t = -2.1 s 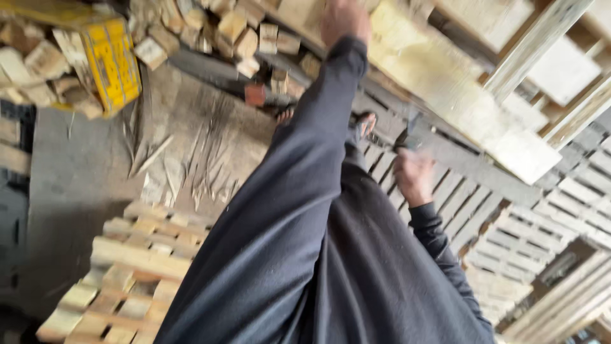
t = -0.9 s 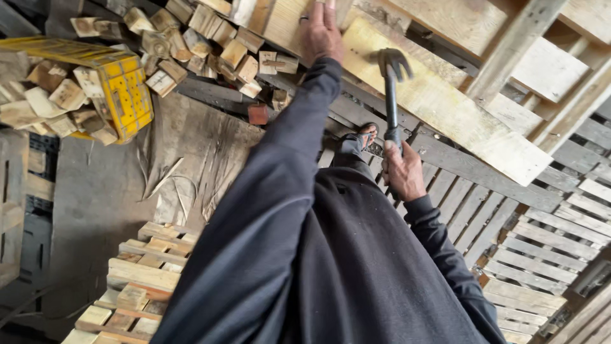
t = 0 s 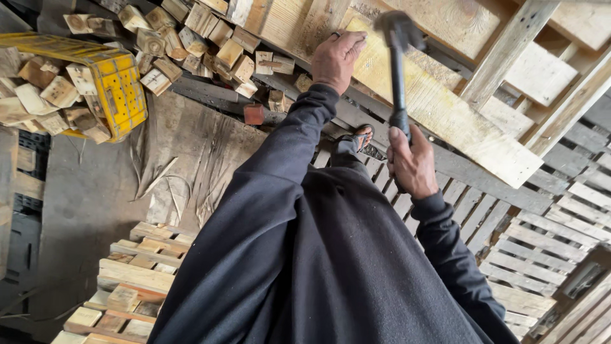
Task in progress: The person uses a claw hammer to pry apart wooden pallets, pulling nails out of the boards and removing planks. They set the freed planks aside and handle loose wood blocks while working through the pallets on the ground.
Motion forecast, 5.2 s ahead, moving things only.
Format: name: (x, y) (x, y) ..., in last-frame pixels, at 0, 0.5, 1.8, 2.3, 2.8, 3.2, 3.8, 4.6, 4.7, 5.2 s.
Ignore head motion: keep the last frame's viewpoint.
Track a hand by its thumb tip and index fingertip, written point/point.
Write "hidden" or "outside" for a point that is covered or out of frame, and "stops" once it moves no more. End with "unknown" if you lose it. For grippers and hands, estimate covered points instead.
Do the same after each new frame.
claw hammer: (398, 81) (481, 61) hidden (400, 131) (431, 40) outside outside (437, 27) outside (447, 28)
left hand: (362, 38)/(361, 32) (322, 18)/(317, 15) (319, 22)/(318, 28) (312, 18)/(311, 23) (312, 3)/(306, 9) (314, 1)/(305, 2) outside/(306, 2) (304, 0)/(306, 5) outside/(305, 3) (301, 3)/(303, 9)
right hand: (395, 132)/(394, 137) (443, 136)/(434, 126) (593, 269)/(593, 173) (419, 167)/(431, 158) (477, 63)/(500, 44) (574, 107)/(527, 70) outside (463, 55)/(461, 67) (469, 53)/(464, 68) (463, 75)/(476, 79)

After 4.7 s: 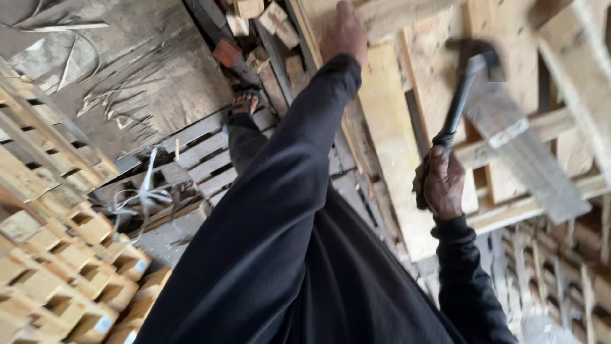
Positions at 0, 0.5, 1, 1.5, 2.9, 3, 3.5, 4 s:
claw hammer: (456, 107) (427, 125) (435, 110) (432, 71) hidden hidden hidden hidden
long yellowish plank: (396, 153) (396, 153) (396, 153) (353, 115) outside outside outside outside
left hand: (351, 11)/(349, 14) (347, 11)/(344, 17) (257, 127)/(265, 132) (252, 87)/(257, 96) (25, 222)/(44, 198) (16, 232)/(33, 211) (6, 202)/(15, 195) (18, 202)/(25, 195)
right hand: (430, 154)/(418, 162) (414, 166)/(418, 175) (422, 148)/(435, 143) (395, 101)/(423, 106) outside outside outside outside

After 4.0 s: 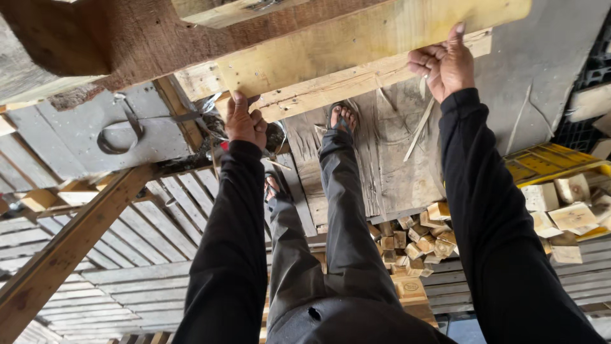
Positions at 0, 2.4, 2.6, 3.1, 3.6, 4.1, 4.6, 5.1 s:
yellowish wood block: (369, 273) (369, 273) (369, 273) (369, 273) (364, 267) (349, 251) (335, 211) (329, 212)
pale wood block with nail holes: (357, 267) (357, 267) (357, 267) (357, 267) (345, 251) (337, 263) (324, 231) (325, 237)
left hand: (234, 90)/(242, 90) (290, 317)/(291, 303) (286, 271)/(292, 259) (375, 282)/(390, 270) (366, 273)/(372, 265) (350, 254)/(349, 241) (337, 214)/(331, 196) (332, 214)/(321, 202)
right hand: (466, 16)/(425, 35) outside (314, 305)/(314, 294) (353, 276)/(349, 269) (343, 255)/(336, 247) (336, 267)/(330, 255) (320, 229)/(316, 232) (321, 244)/(313, 237)

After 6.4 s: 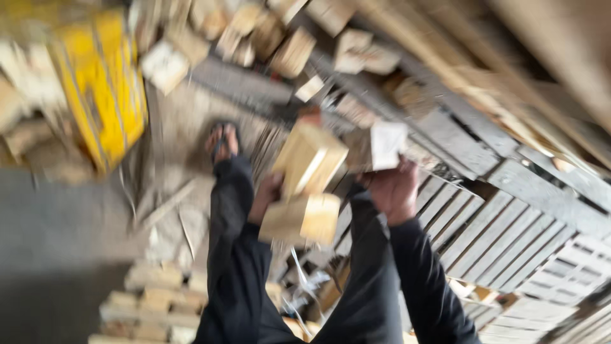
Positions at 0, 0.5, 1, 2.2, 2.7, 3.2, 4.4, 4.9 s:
yellowish wood block: (308, 160) outside outside outside outside hidden hidden hidden
pale wood block with nail holes: (300, 220) outside outside outside outside outside outside outside
brownish stamped wood block: (376, 147) outside outside outside outside outside hidden hidden
left hand: (279, 176)/(303, 173) outside outside outside outside unknown
right hand: (407, 154)/(380, 139) outside outside outside outside outside outside outside

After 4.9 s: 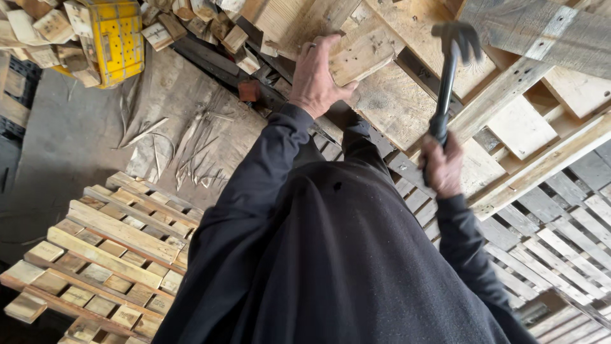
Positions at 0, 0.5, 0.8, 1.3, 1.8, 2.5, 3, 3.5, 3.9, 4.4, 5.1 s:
claw hammer: (445, 91) (555, 246) (401, 124) (396, 113) (465, 148) (411, 99) (434, 104) (399, 127) (397, 128) (558, 249) (399, 117)
pale wood block with nail holes: (363, 54) (359, 65) (357, 65) (359, 60) (363, 55) (367, 48) (359, 42) (347, 60) (357, 61) (360, 48) (358, 57)
left hand: (357, 83)/(333, 33) (359, 91)/(330, 52) (356, 94)/(329, 56) (360, 91)/(330, 52) (365, 86)/(335, 46) (366, 82)/(333, 43) (365, 72)/(323, 41) (349, 101)/(328, 60) (335, 70)/(354, 18) (350, 81)/(336, 29) (339, 78)/(341, 40)
right hand: (430, 137)/(431, 130) (588, 278)/(568, 243) (419, 165)/(414, 160) (417, 142)/(418, 136) (445, 157)/(434, 138) (408, 146)/(404, 148) (420, 149)/(413, 151) (394, 164)/(389, 169) (393, 165)/(388, 170) (557, 270)/(537, 204) (409, 153)/(403, 155)

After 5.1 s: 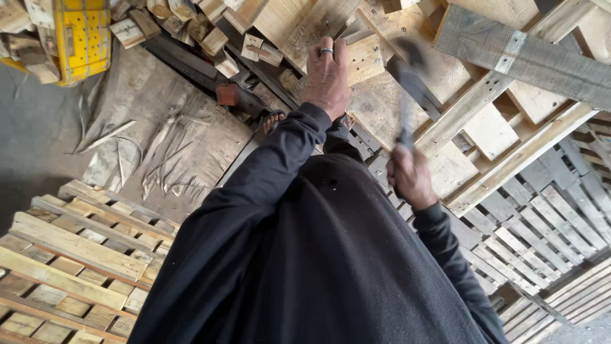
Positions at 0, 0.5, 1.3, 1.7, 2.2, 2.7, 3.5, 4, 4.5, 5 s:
claw hammer: (406, 115) (424, 132) (449, 139) (437, 157) (418, 143) (400, 129) (390, 105) (392, 108) (397, 115) (383, 103)
yellowish wood block: (401, 4) (401, 4) (401, 4) (401, 4) (401, 4) outside (364, 60) (366, 60) (370, 56) (364, 58)
pale wood block with nail holes: (359, 60) (361, 59) (468, 29) (497, 29) outside outside hidden hidden hidden hidden
left hand: (336, 81)/(340, 44) (337, 75)/(342, 46) (466, 57)/(438, 19) (473, 6)/(486, 42) (449, 28)/outside (376, 26)/outside (349, 87)/(363, 37) (348, 82)/(362, 35) (349, 69)/(365, 39) (348, 80)/(356, 33)
right hand: (410, 150)/(401, 154) (404, 158)/(397, 163) (433, 166)/(417, 174) (427, 176)/(411, 185) (411, 164)/(400, 175) (391, 151)/(386, 163) (386, 139)/(384, 146) (387, 141)/(389, 148) (392, 144)/(395, 146) (388, 135)/(390, 136)

